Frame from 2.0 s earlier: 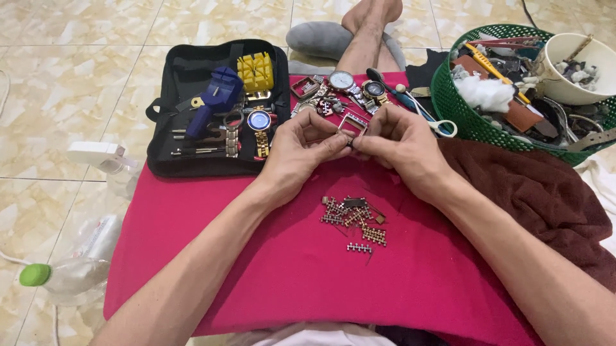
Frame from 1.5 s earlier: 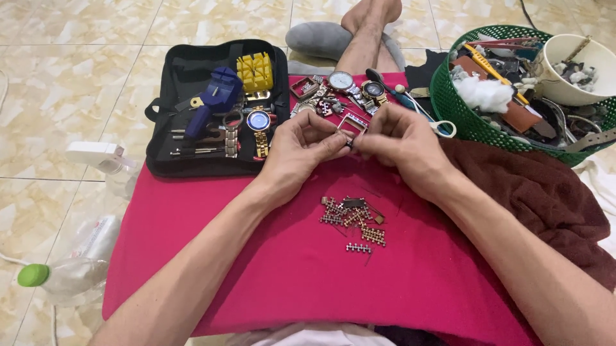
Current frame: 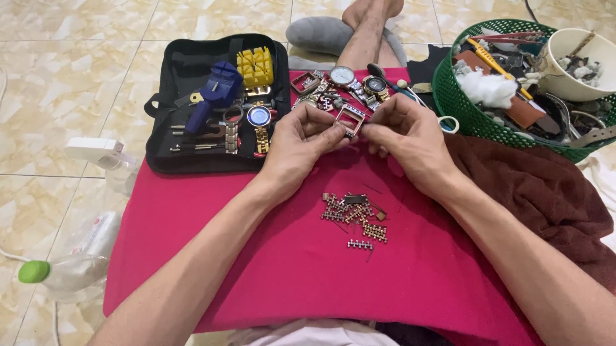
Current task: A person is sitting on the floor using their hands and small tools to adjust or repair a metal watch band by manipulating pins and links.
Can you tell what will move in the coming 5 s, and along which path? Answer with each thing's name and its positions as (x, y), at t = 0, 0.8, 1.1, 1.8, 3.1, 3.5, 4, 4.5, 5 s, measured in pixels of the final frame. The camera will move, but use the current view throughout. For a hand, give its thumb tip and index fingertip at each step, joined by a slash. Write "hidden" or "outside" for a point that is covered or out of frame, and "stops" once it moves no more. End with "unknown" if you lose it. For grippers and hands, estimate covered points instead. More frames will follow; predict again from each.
right hand: (363, 132)/(370, 123) (360, 140)/(380, 131) (359, 138)/(383, 129) (354, 145)/(376, 138) (357, 142)/(381, 136) (370, 131)/(390, 128) (363, 136)/(386, 131) (364, 134)/(388, 129) (370, 130)/(390, 126)

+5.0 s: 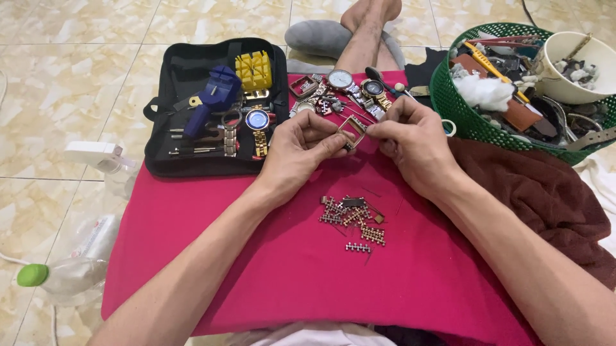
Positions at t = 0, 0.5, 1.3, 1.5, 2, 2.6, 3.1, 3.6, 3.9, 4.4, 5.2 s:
right hand: (368, 132)/(388, 127) (370, 128)/(380, 117) (367, 130)/(381, 121) (368, 133)/(380, 123) (369, 134)/(382, 124) (363, 138)/(376, 127) (364, 137)/(379, 126) stops

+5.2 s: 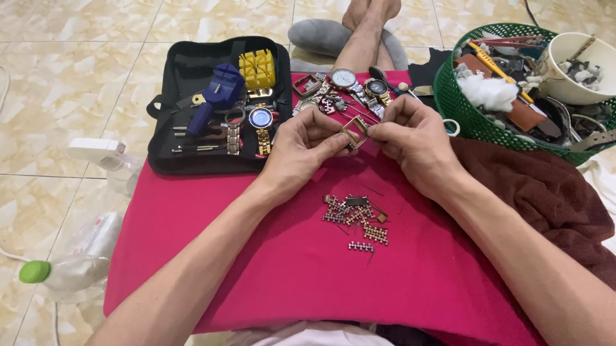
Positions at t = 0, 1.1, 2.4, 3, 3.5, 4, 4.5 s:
left hand: (345, 137)/(341, 127) (346, 139)/(342, 127) (344, 137)/(341, 127) (343, 132)/(337, 113) (343, 135)/(342, 115) (349, 140)/(349, 119) (347, 139)/(349, 119)
right hand: (370, 132)/(385, 123) (370, 133)/(384, 125) (375, 125)/(391, 116) (371, 126)/(377, 112) (369, 125)/(381, 118) (367, 127)/(380, 122) (365, 128)/(382, 123)

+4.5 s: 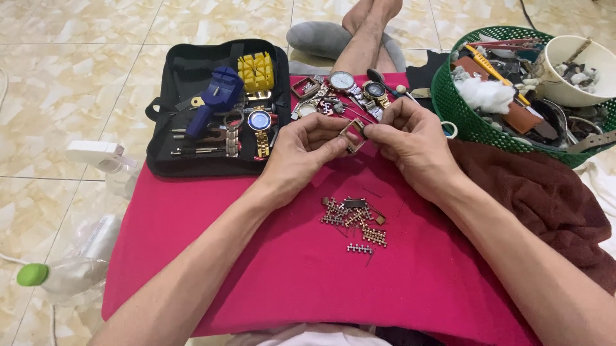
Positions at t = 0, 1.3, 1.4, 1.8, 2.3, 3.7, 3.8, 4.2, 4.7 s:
rectangular metal watch case: (353, 135) (348, 148) (350, 148) (353, 146) (353, 142) (352, 145) stops
left hand: (346, 141)/(348, 122) (347, 162)/(348, 137) (350, 161)/(352, 136) (352, 158)/(357, 132) (348, 151)/(356, 131) (348, 155)/(363, 128) (347, 155)/(360, 127) (346, 156)/(353, 128) (346, 155)/(354, 133)
right hand: (365, 131)/(381, 126) (378, 151)/(370, 141) (379, 153)/(371, 142) (375, 155)/(366, 145) (374, 149)/(367, 141) (372, 154)/(368, 151) (369, 162)/(362, 159) (371, 150)/(368, 145) (372, 150)/(370, 145)

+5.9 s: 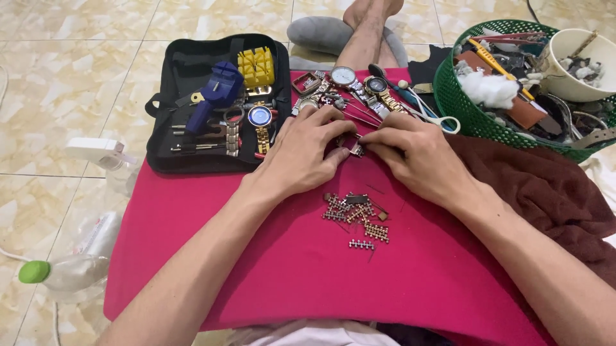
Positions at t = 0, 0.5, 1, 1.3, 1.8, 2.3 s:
right hand: (373, 145)/(368, 143) (372, 146)/(365, 143) (370, 147)/(364, 145) (368, 153)/(358, 153) (370, 152)/(360, 150) (371, 152)/(363, 150)

